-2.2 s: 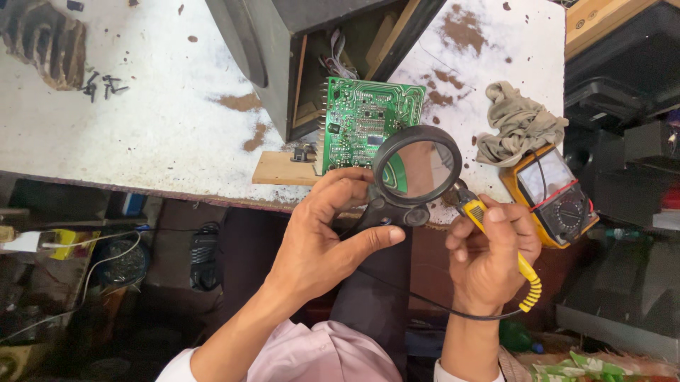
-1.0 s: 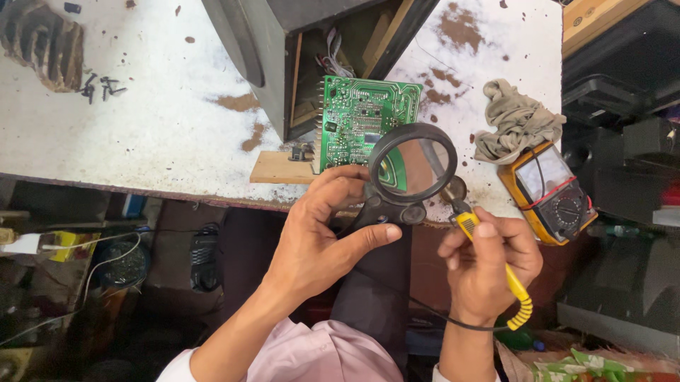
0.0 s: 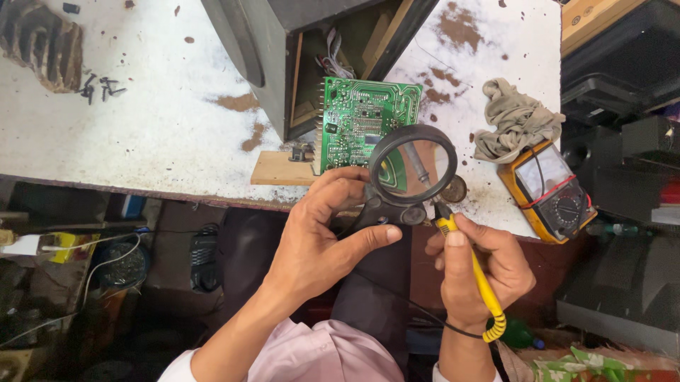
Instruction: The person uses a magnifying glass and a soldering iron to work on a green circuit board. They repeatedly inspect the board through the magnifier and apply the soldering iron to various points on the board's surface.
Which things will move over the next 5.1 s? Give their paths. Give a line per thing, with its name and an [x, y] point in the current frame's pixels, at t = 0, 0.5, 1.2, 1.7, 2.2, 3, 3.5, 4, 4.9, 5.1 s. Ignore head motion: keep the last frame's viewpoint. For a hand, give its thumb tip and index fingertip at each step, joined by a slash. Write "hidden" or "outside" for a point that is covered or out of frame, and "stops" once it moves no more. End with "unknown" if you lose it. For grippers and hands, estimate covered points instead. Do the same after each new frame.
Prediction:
yellow soldering iron: [449, 228] [450, 226] [457, 228] [450, 225] [449, 224] [467, 227] [450, 220] [455, 219] [462, 221] [464, 223]
right hand: [459, 233]/[460, 223] [460, 228]/[461, 220] [468, 230]/[467, 221] [460, 227]/[460, 218] [461, 227]/[460, 218] [480, 229]/[479, 221] [462, 224]/[461, 215] [467, 222]/[465, 213] [472, 222]/[472, 215] [476, 225]/[475, 218]

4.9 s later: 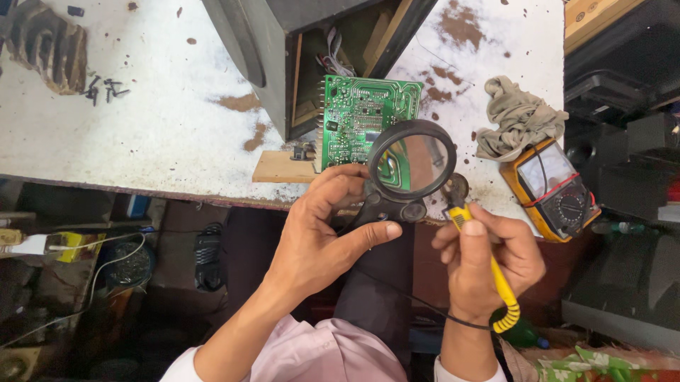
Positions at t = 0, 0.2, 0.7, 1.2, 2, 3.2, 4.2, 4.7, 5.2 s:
yellow soldering iron: [463, 220] [465, 222] [453, 221] [463, 222] [451, 220] [452, 229] stops
right hand: [473, 220]/[473, 213] [477, 224]/[476, 216] [464, 224]/[464, 217] [476, 226]/[474, 217] [463, 224]/[463, 215] [463, 234]/[463, 224] [464, 238]/[465, 228] [460, 234]/[460, 223] [465, 237]/[466, 226]

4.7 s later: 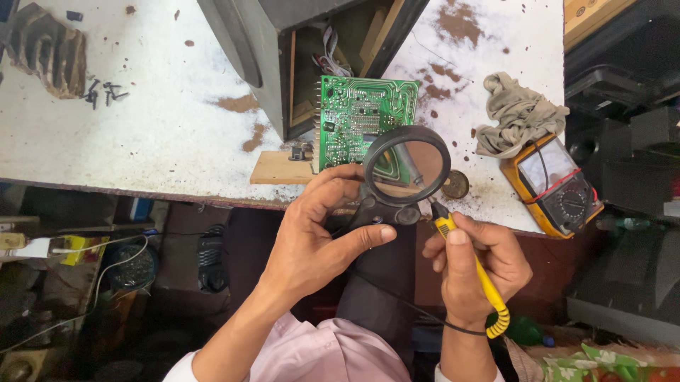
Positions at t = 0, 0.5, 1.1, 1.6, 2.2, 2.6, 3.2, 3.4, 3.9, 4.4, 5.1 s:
black magnifying glass: [393, 190] [393, 190] [392, 194] [391, 195] [390, 193] [392, 193] [392, 194] [391, 194] [393, 195] [397, 201] [401, 211]
yellow soldering iron: [446, 227] [451, 229] [449, 235] [445, 233] [445, 231] [445, 231] [445, 234] [446, 234] [458, 236] [466, 244] [477, 251]
left hand: [393, 235]/[377, 203] [391, 235]/[376, 203] [390, 240]/[374, 203] [389, 241]/[375, 204] [389, 238]/[374, 204] [389, 239]/[373, 205] [390, 239]/[374, 203] [390, 240]/[374, 204] [390, 241]/[374, 205] [392, 245]/[376, 210] [397, 253]/[371, 220]
right hand: [458, 231]/[459, 220] [464, 234]/[464, 223] [460, 239]/[462, 229] [457, 236]/[458, 227] [458, 235]/[458, 226] [457, 235]/[458, 225] [457, 237]/[457, 228] [456, 237]/[458, 228] [469, 239]/[469, 230] [479, 248]/[479, 239] [490, 255]/[488, 250]

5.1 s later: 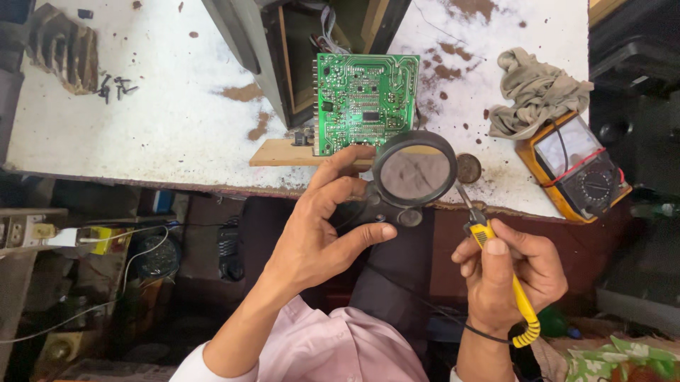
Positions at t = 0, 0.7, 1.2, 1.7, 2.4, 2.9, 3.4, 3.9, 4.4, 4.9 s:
black magnifying glass: [399, 193] [381, 193] [361, 199] [359, 200] [383, 201] [386, 206] stops
yellow soldering iron: [483, 235] [520, 223] hidden hidden [494, 234] [490, 234] [494, 220] [519, 224] [506, 222] [509, 215]
left hand: [396, 235]/[369, 202] [372, 242]/[349, 203] [353, 253]/[330, 224] [353, 250]/[331, 212] [380, 243]/[357, 213] [383, 248]/[360, 217] stops
right hand: [496, 238]/[495, 233] [524, 212]/[525, 205] unknown

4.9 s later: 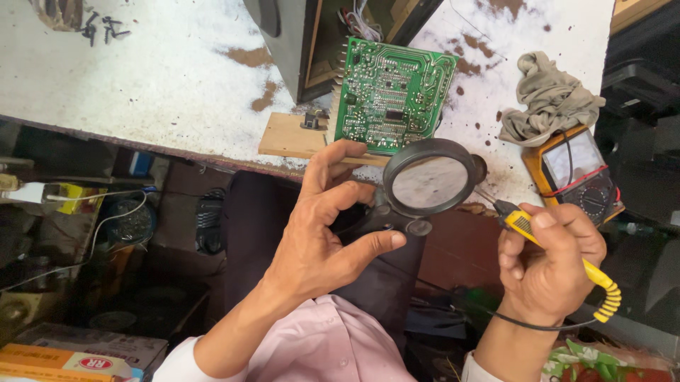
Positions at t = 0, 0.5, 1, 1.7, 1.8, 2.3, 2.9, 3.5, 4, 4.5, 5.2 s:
black magnifying glass: [410, 202] [399, 195] [396, 193] [386, 184] [385, 184] [361, 187] [372, 187] [372, 183] [363, 182] [362, 174] [375, 171]
yellow soldering iron: [522, 223] [518, 234] [506, 229] [509, 230] [508, 229] [495, 228] [488, 228] [491, 227] [490, 229] [517, 248] [518, 258]
left hand: [400, 244]/[375, 210] [389, 240]/[366, 205] [387, 237]/[362, 202] [380, 230]/[358, 193] [379, 230]/[356, 193] [359, 233]/[335, 194] [369, 230]/[340, 196] [368, 228]/[341, 195] [361, 225]/[333, 188] [351, 215]/[328, 183] [364, 208]/[329, 181]
right hand: [547, 218]/[531, 221] [546, 232]/[528, 234] [529, 226]/[513, 228] [535, 231]/[518, 229] [533, 231]/[517, 229] [521, 230]/[506, 228] [513, 229]/[499, 227] [517, 230]/[501, 226] [516, 229]/[502, 225] [540, 257]/[529, 239] [534, 265]/[529, 251]

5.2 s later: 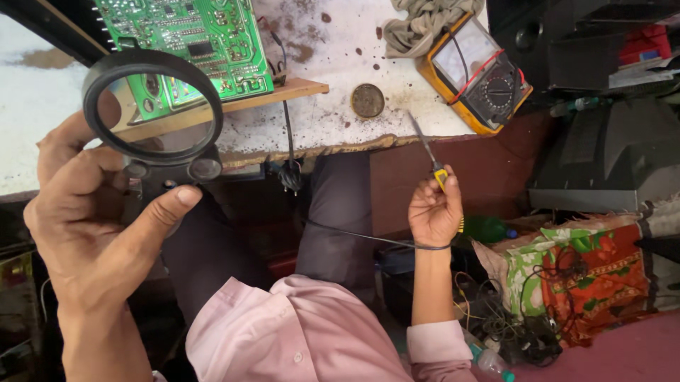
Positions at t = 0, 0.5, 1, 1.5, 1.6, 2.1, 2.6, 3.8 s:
black magnifying glass: [161, 149] [119, 150] [28, 170] outside outside outside outside outside
yellow soldering iron: [441, 177] [380, 152] [307, 200] outside outside outside outside outside
green circuit board with attached wooden panel: [186, 51] [186, 51] [186, 51] [186, 51] [186, 51] [186, 51] [186, 51] [153, 7]
left hand: [196, 192]/[142, 175] [167, 193]/[121, 159] [99, 208]/[55, 170] [44, 347]/[25, 340] [22, 369]/[5, 364] outside outside [87, 153]/[8, 119]
right hand: [458, 178]/[450, 166] [389, 183]/[387, 154] [301, 213]/[298, 195] outside outside outside outside [178, 84]/[177, 70]

